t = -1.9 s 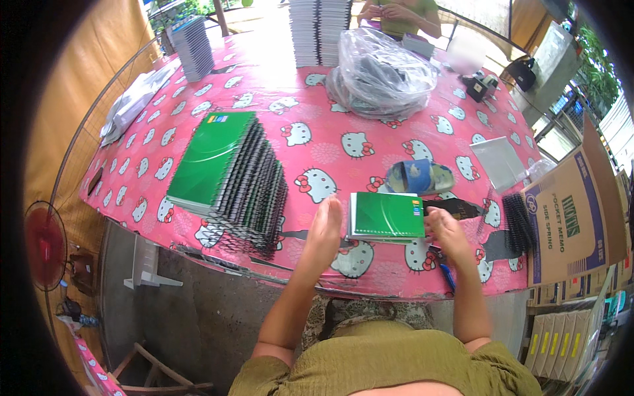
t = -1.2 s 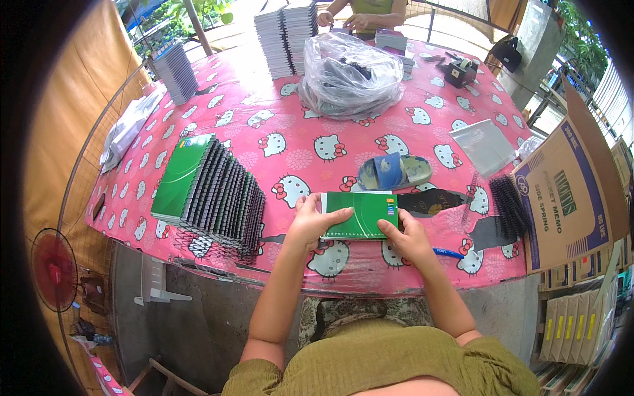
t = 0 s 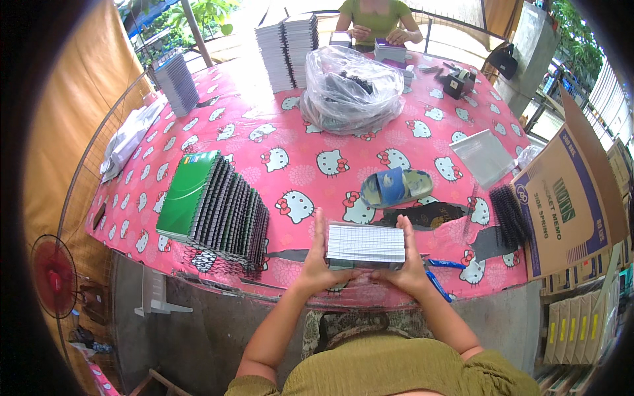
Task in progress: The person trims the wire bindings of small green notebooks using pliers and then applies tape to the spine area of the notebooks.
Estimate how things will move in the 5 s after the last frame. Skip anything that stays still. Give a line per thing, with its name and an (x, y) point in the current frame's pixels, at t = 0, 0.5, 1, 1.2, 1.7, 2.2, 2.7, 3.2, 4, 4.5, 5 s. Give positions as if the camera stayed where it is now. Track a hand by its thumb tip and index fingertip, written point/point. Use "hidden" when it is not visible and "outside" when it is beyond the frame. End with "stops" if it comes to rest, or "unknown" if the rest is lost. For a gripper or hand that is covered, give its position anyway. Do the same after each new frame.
stack of unbound green notebooks: (366, 245) (365, 254) (373, 229) (364, 239) (367, 231) stops
small green notebook: hidden hidden hidden hidden hidden hidden (382, 231) (361, 229) (360, 224) (359, 223) (366, 226)
left hand: (363, 278)/(323, 211) (364, 280)/(324, 236) (341, 263)/(299, 237) (347, 261)/(316, 230) (342, 260)/(317, 237) (326, 254)/(304, 238) (338, 234)/(339, 210) (371, 232)/(360, 208) (386, 226)/(375, 216) stops
right hand: (369, 276)/(400, 218) (376, 271)/(414, 215) (366, 227)/(363, 217) (358, 245)/(363, 233) (346, 253)/(333, 236) (350, 242)/(333, 232) (400, 229)/(409, 194) (376, 235)/(385, 222) (417, 228)/(417, 215) (408, 223)/(407, 213) (409, 202)/(410, 183)

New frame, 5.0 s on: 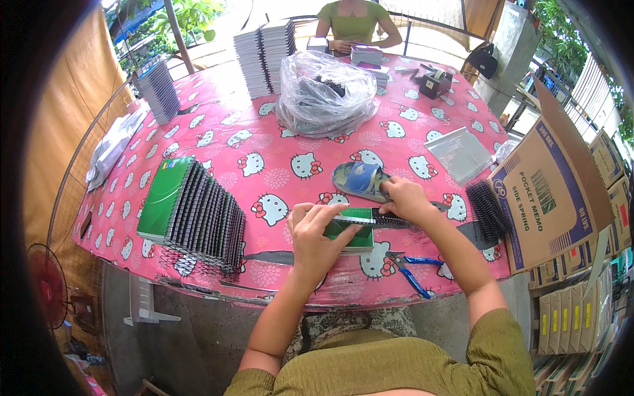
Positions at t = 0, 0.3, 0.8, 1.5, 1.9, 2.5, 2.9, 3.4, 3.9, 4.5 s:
small green notebook: (339, 226) (343, 226) (347, 227) (345, 222) (338, 216) (343, 224) (320, 226) (161, 197) stops
blue slide sandal: (365, 182) (434, 184) (386, 197) (387, 173) (394, 192) stops
blue-handled pliers: (409, 269) (409, 269) (409, 269) (409, 269) (401, 268) (372, 265) (369, 268) (386, 265) (402, 262) (402, 262)
black spiral binding coil: (398, 223) (406, 225) (367, 223) (345, 211) (338, 204) (358, 225) (325, 223) (177, 198) stops
left hand: (353, 226)/(343, 214) (357, 226)/(345, 216) (354, 226)/(332, 190) (311, 229)/(306, 215) (312, 220)/(301, 214) (348, 254)/(339, 251) (301, 242)/(286, 250) (132, 214)/(134, 218) (134, 315)/(118, 296) (305, 231)/(298, 207)
right hand: (383, 201)/(383, 183) (396, 202)/(396, 187) (394, 200)/(387, 186) (407, 189)/(404, 171) (406, 277)/(420, 250) (372, 278)/(379, 253) (377, 272)/(378, 259) (377, 244)/(383, 227) (316, 250)/(310, 244) (330, 250)/(322, 231)

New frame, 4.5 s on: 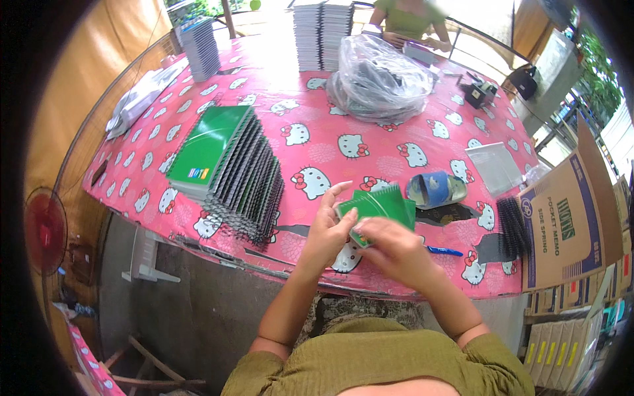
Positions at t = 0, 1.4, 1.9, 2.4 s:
black spiral binding coil: hidden (453, 213) (438, 218) (428, 217)
left hand: (354, 209)/(348, 184) (403, 213)/(396, 206) stops
right hand: (376, 234)/(375, 213) (454, 213)/(455, 198) (422, 222)/(419, 209) (420, 218)/(424, 204)

